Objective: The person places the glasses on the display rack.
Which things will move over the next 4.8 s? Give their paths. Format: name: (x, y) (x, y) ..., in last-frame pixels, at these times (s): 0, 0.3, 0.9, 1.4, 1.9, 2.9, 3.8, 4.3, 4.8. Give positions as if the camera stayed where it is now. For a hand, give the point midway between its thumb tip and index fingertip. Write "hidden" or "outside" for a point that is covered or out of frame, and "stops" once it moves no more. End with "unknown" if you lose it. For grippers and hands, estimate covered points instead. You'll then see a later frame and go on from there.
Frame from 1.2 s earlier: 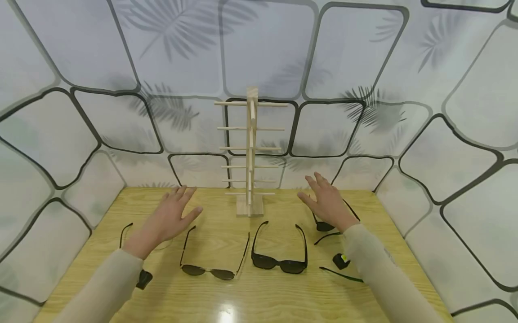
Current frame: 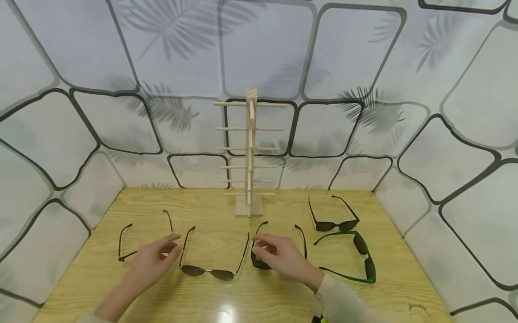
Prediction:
thin metal-frame aviator sunglasses: (208, 271) (208, 271) (208, 271) (207, 271) (209, 270) (220, 259) (239, 235) (244, 226) (246, 215)
left hand: (183, 240) (184, 246) (187, 254) (186, 257) (187, 258) (196, 248) (213, 227) (218, 219) (220, 207)
right hand: (252, 242) (243, 254) (234, 267) (232, 270) (234, 267) (247, 253) (265, 226) (270, 215) (271, 205)

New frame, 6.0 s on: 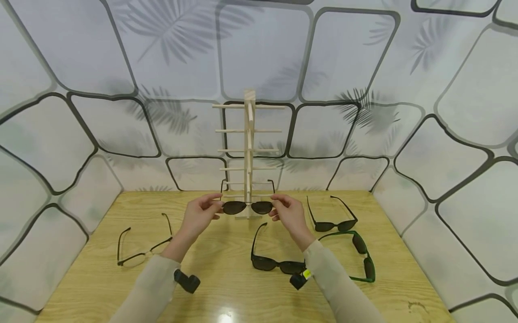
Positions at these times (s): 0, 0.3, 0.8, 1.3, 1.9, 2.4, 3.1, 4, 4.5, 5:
left hand: (222, 198) (223, 197) (223, 196) (224, 196) (224, 196) (221, 196) (221, 216) (242, 238) (250, 242) (254, 247)
right hand: (272, 198) (272, 197) (271, 195) (271, 195) (271, 195) (274, 193) (297, 210) (305, 238) (307, 246) (307, 251)

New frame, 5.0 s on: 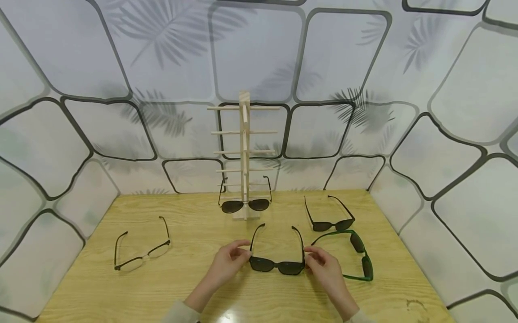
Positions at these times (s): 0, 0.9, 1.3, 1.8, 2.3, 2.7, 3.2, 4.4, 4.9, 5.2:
thick black square sunglasses: (277, 266) (278, 264) (281, 264) (283, 264) (281, 261) (275, 254) (264, 241) (248, 214) (246, 206) (246, 203)
left hand: (252, 248) (254, 248) (256, 249) (256, 252) (253, 250) (245, 243) (231, 230) (217, 202) (216, 195) (216, 191)
right hand: (305, 251) (304, 250) (306, 247) (306, 242) (306, 235) (300, 228) (291, 218) (276, 196) (272, 189) (271, 188)

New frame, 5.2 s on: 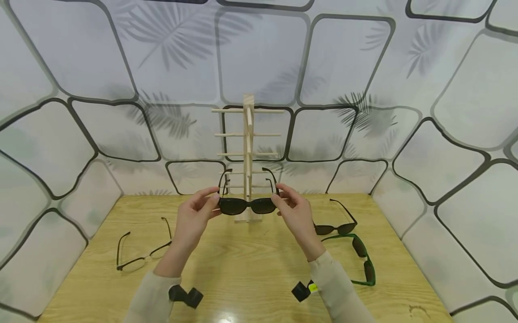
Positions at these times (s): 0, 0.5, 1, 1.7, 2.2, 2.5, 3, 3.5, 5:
thick black square sunglasses: (248, 205) (248, 202) (248, 198) (248, 195) stops
left hand: (219, 193) (220, 188) (222, 186) (222, 183) (223, 181) (223, 182) (223, 181) (223, 181) (139, 235)
right hand: (273, 190) (272, 188) (271, 185) (271, 183) (270, 181) (271, 182) (270, 182) (270, 182) (207, 234)

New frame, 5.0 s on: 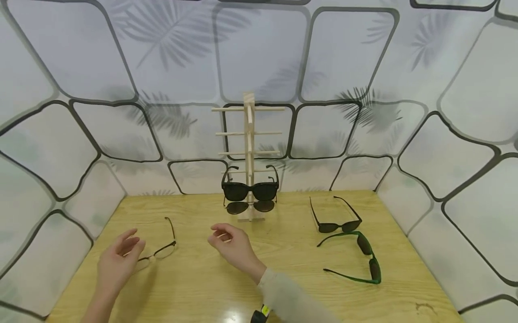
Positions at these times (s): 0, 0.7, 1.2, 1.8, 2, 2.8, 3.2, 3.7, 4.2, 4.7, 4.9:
clear-lens half-rim eyeglasses: (152, 256) (152, 256) (152, 256) (152, 257) (152, 257) (154, 253) (156, 248) (160, 240) (167, 231) (178, 221) (181, 219)
left hand: (141, 234) (118, 251) (123, 255) (125, 257) (127, 258) (132, 249) (130, 245) (135, 236) (141, 229) (152, 219) (155, 216)
right hand: (209, 232) (183, 241) (176, 244) (174, 243) (173, 243) (175, 238) (176, 232) (181, 223) (189, 214) (201, 205) (205, 203)

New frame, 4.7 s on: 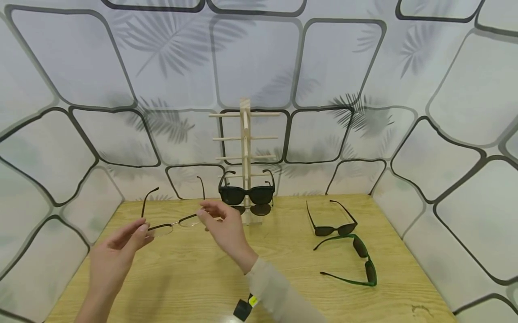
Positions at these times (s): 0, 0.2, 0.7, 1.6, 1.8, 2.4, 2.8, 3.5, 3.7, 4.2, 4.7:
clear-lens half-rim eyeglasses: (176, 223) (178, 221) (189, 212) (216, 203) (222, 200) (239, 189) (242, 187) (246, 180) stops
left hand: (149, 222) (153, 220) (162, 209) (190, 196) (196, 193) (213, 182) (217, 180) (222, 173) (222, 172) stops
right hand: (198, 208) (202, 206) (214, 199) (242, 192) (248, 190) (264, 180) (266, 177) (269, 172) stops

